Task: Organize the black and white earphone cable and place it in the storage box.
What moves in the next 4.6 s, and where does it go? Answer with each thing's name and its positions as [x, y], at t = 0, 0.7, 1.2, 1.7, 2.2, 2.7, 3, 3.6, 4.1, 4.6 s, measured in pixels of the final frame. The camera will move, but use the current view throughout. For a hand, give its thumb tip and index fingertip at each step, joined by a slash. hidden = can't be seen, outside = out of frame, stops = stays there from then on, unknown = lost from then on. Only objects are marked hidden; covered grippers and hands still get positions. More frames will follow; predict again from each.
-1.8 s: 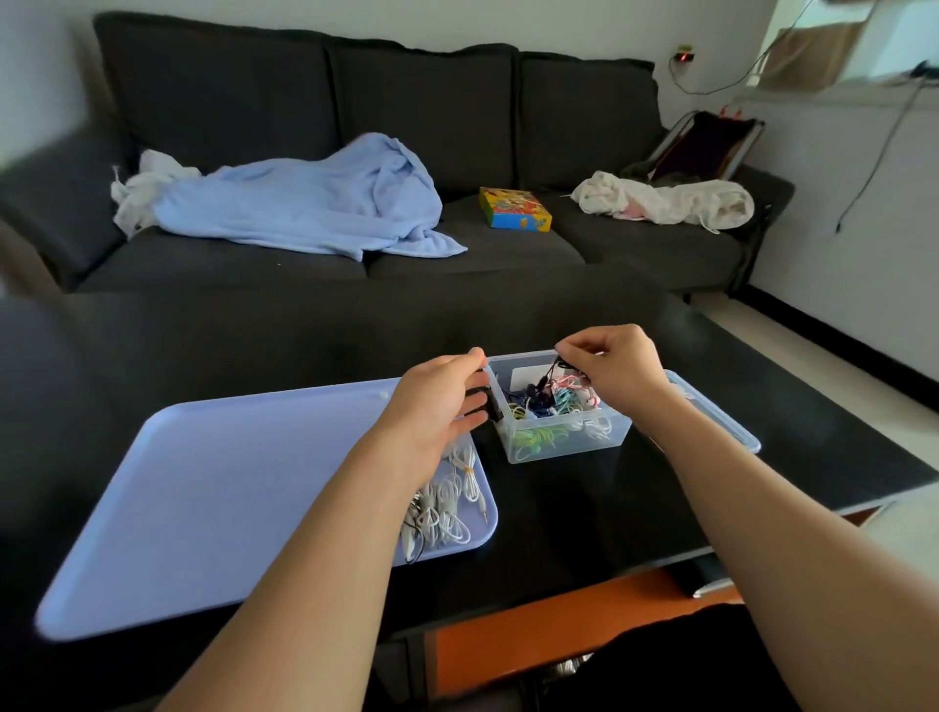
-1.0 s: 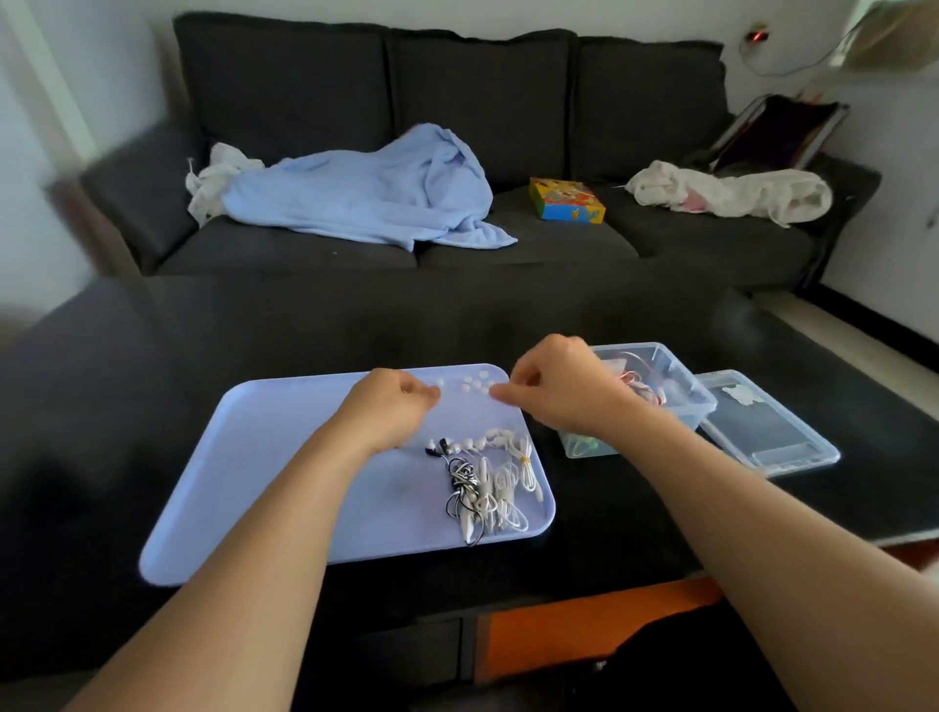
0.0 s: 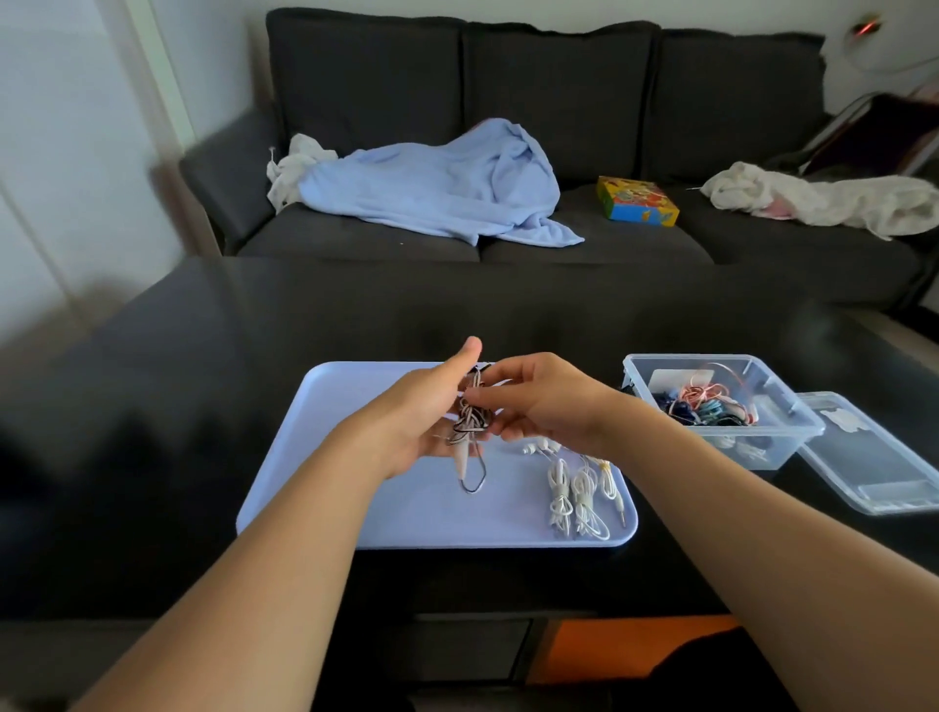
black and white earphone cable: [469, 421] [459, 415] [468, 417] [475, 410] [467, 420] [470, 421] [463, 420] [456, 417] [449, 421] [455, 427]
left hand: [480, 347]/[495, 400] [477, 360]/[494, 385] [494, 355]/[502, 386] [488, 347]/[500, 384] [486, 345]/[507, 373] [500, 342]/[507, 373] [508, 360]/[495, 392] [510, 364]/[507, 357] [506, 363]/[506, 365] [510, 362]/[508, 368]
right hand: [471, 399]/[468, 400] [543, 389]/[538, 376] [557, 388]/[548, 381] [553, 381]/[550, 379] [508, 348]/[504, 341] [514, 341]/[500, 335] [516, 343]/[503, 336] [524, 352]/[513, 346] [522, 358]/[510, 355] [518, 359]/[514, 356]

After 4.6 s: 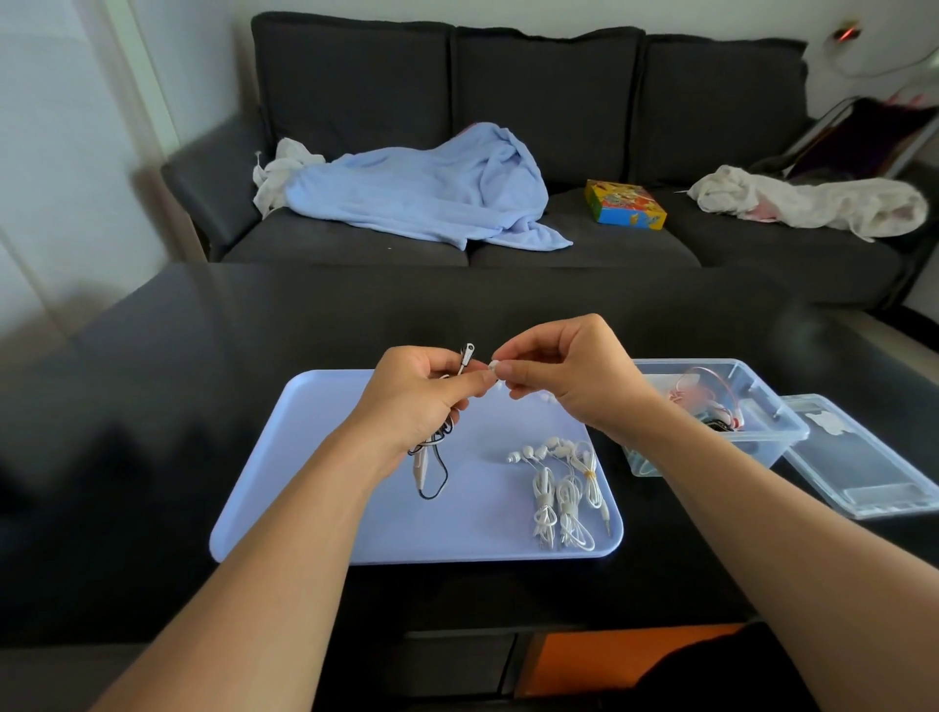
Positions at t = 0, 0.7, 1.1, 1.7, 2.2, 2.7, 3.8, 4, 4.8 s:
black and white earphone cable: [434, 437] [445, 409] [446, 401] [436, 409] [439, 415] [445, 397] [426, 396] [429, 396] [435, 387]
small white ear tip: [494, 366] [485, 338] [480, 329] [479, 345] [474, 339] [470, 325] [463, 333] [465, 333] [466, 323]
left hand: [492, 370]/[490, 376] [482, 345]/[491, 359] [476, 336]/[486, 350] [476, 350]/[474, 363] [471, 345]/[474, 347] [465, 326]/[475, 346] [458, 329]/[453, 317] [459, 332]/[457, 318] [458, 322]/[458, 319]
right hand: [500, 367]/[496, 363] [494, 340]/[486, 338] [488, 333]/[477, 333] [494, 350]/[481, 342] [485, 343]/[473, 336] [477, 334]/[470, 318] [474, 338]/[466, 325] [473, 336]/[469, 325] [478, 327]/[467, 326]

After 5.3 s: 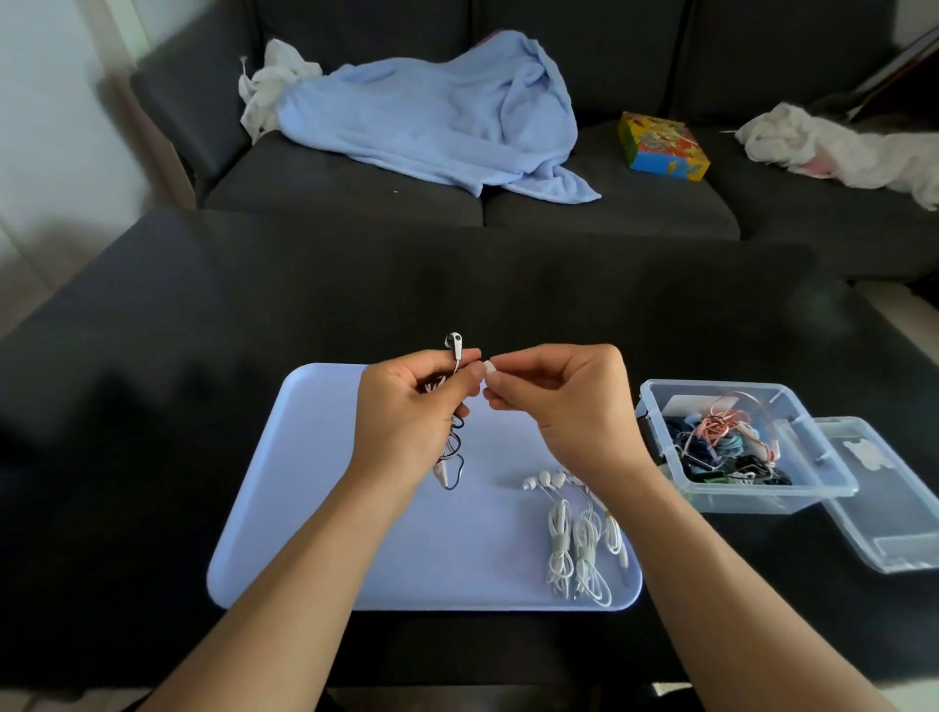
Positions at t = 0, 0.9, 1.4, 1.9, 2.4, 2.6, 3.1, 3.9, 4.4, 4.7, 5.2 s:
black and white earphone cable: [450, 437] [449, 444] [446, 443] [429, 443] [423, 450] [423, 451] [421, 449] [430, 386] [426, 390] [438, 449] [439, 446]
small white ear tip: [489, 367] [487, 368] [487, 368] [484, 370] [484, 379] [483, 386] [481, 376] [482, 365] [477, 370] [483, 370] [492, 378]
left hand: [478, 364]/[477, 350] [476, 363]/[485, 361] [480, 371]/[482, 356] [478, 370]/[476, 358] [478, 382]/[465, 351] [476, 386]/[465, 352] [474, 372]/[461, 347] [469, 359]/[455, 334] [465, 361]/[450, 339] [467, 363]/[453, 338] [483, 370]/[457, 321]
right hand: [495, 372]/[490, 363] [496, 375]/[484, 370] [499, 376]/[480, 368] [489, 378]/[479, 359] [489, 385]/[470, 377] [489, 395]/[471, 376] [479, 389]/[466, 366] [485, 367]/[488, 362] [481, 372]/[484, 369] [478, 374]/[483, 367] [485, 390]/[474, 363]

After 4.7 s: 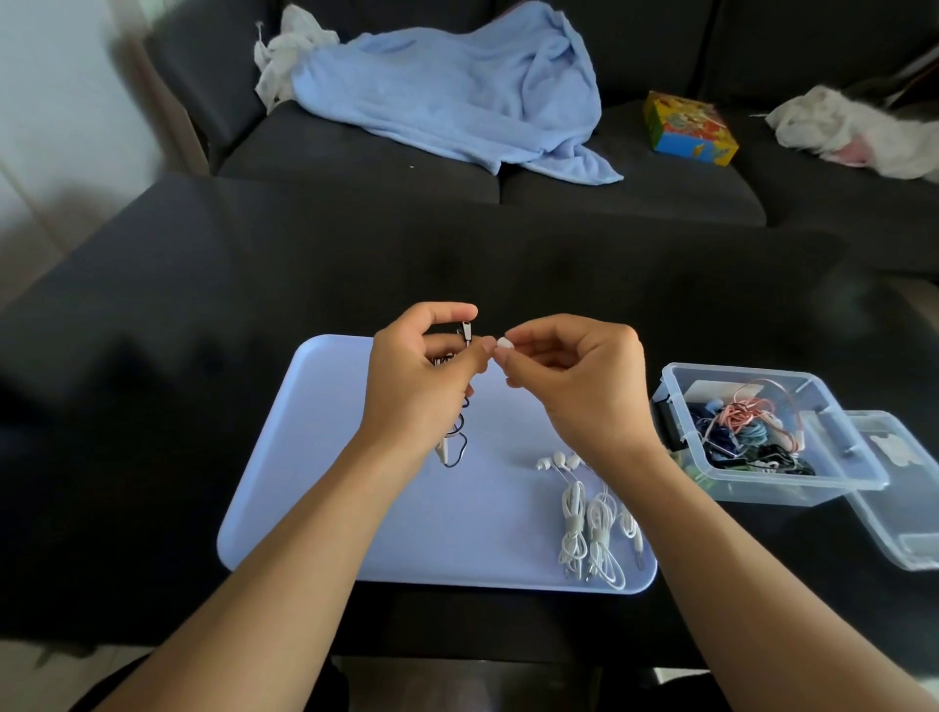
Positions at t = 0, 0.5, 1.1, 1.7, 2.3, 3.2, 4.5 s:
black and white earphone cable: [455, 423] [456, 420] [455, 420] [451, 428] [446, 422] [443, 424] [434, 424]
small white ear tip: [505, 344] [515, 352] [517, 353] [491, 374] hidden hidden hidden
left hand: [488, 335]/[474, 309] [505, 343]/[479, 291] [503, 343]/[484, 298] [480, 347]/[504, 341] [462, 342]/[491, 344] [472, 332]/[497, 338] [486, 346]/[503, 347]
right hand: [499, 347]/[505, 340] [507, 363]/[496, 335] [510, 366]/[496, 337] [546, 377]/[543, 355] [511, 342]/[505, 336] [502, 342]/[495, 333] [513, 348]/[511, 334]

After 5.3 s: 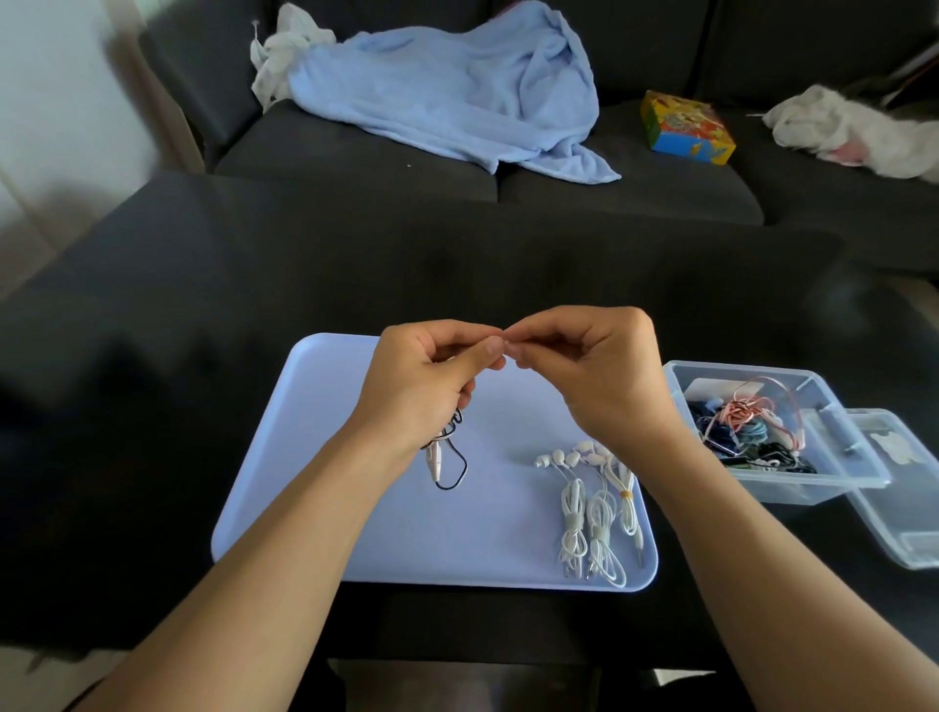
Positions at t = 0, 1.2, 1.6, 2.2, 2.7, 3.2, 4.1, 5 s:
black and white earphone cable: [443, 433] [424, 432] [432, 432] [423, 427] [425, 430] [424, 431] [433, 420] [435, 418]
left hand: [491, 341]/[504, 335] [487, 352]/[501, 360] [488, 350]/[502, 346] [504, 353]/[511, 328] [505, 358]/[516, 348] [508, 360]/[518, 349] [488, 342]/[496, 327] [498, 340]/[495, 326]
right hand: [514, 343]/[505, 332] [511, 356]/[501, 342] [507, 353]/[498, 343] [509, 368]/[489, 342] [511, 369]/[488, 354] [510, 372]/[489, 355] [507, 347]/[506, 338] [514, 349]/[497, 314]

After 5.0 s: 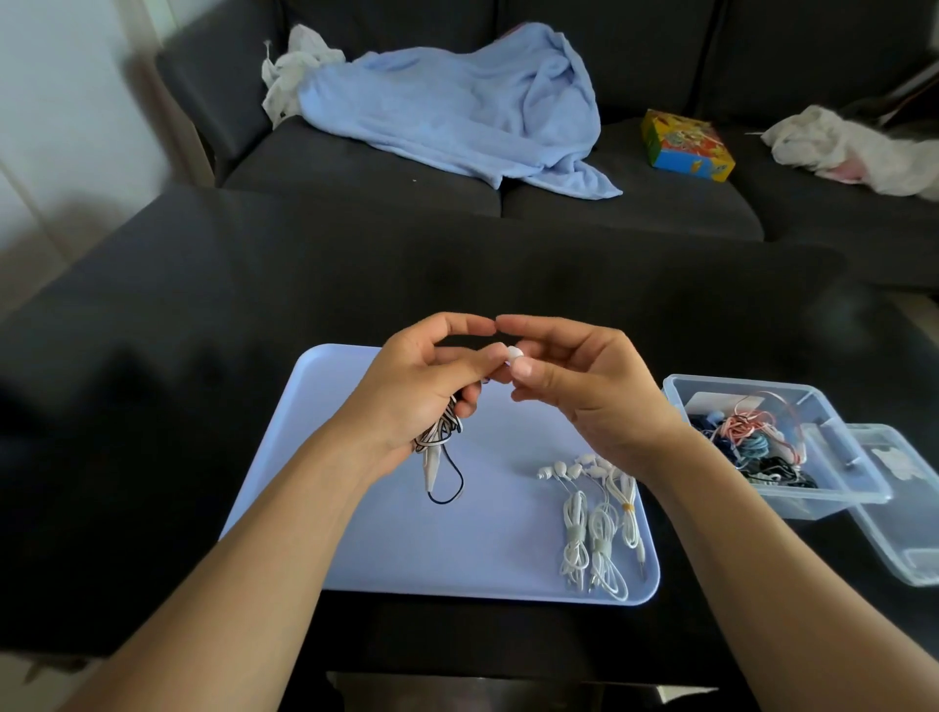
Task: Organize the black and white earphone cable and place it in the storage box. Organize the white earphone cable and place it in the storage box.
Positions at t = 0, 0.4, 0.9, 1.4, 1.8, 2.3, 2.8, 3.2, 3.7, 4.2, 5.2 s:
black and white earphone cable: [439, 429] [438, 434] [440, 431] [467, 406] [504, 431] [591, 436] [694, 433] [770, 434] [726, 443] [713, 472] [751, 453]
white earphone cable: [574, 536] [574, 536] [574, 536] [574, 536] [574, 536] [574, 536] [574, 536] [574, 536] [574, 536] [570, 551] [494, 436]
small white ear tip: [514, 355] [511, 344] [507, 329] [503, 313] [528, 354] hidden hidden hidden hidden hidden hidden
left hand: [501, 353]/[498, 339] [508, 363]/[498, 348] [500, 360]/[498, 352] [495, 321]/[528, 312] [523, 351]/[543, 347] [573, 366]/[593, 367] [656, 387]/[671, 394] [710, 392]/[694, 369] [582, 458]/[562, 438] [590, 515]/[546, 496] [515, 410]/[508, 393]
right hand: [517, 362]/[500, 328] [515, 361]/[494, 360] [515, 356]/[492, 350] [526, 366]/[504, 357] [558, 366]/[551, 357] [585, 405]/[591, 342] [702, 445]/[671, 386] [771, 440]/[750, 365] [738, 458]/[723, 433] [721, 460]/[706, 448] [603, 398]/[610, 392]

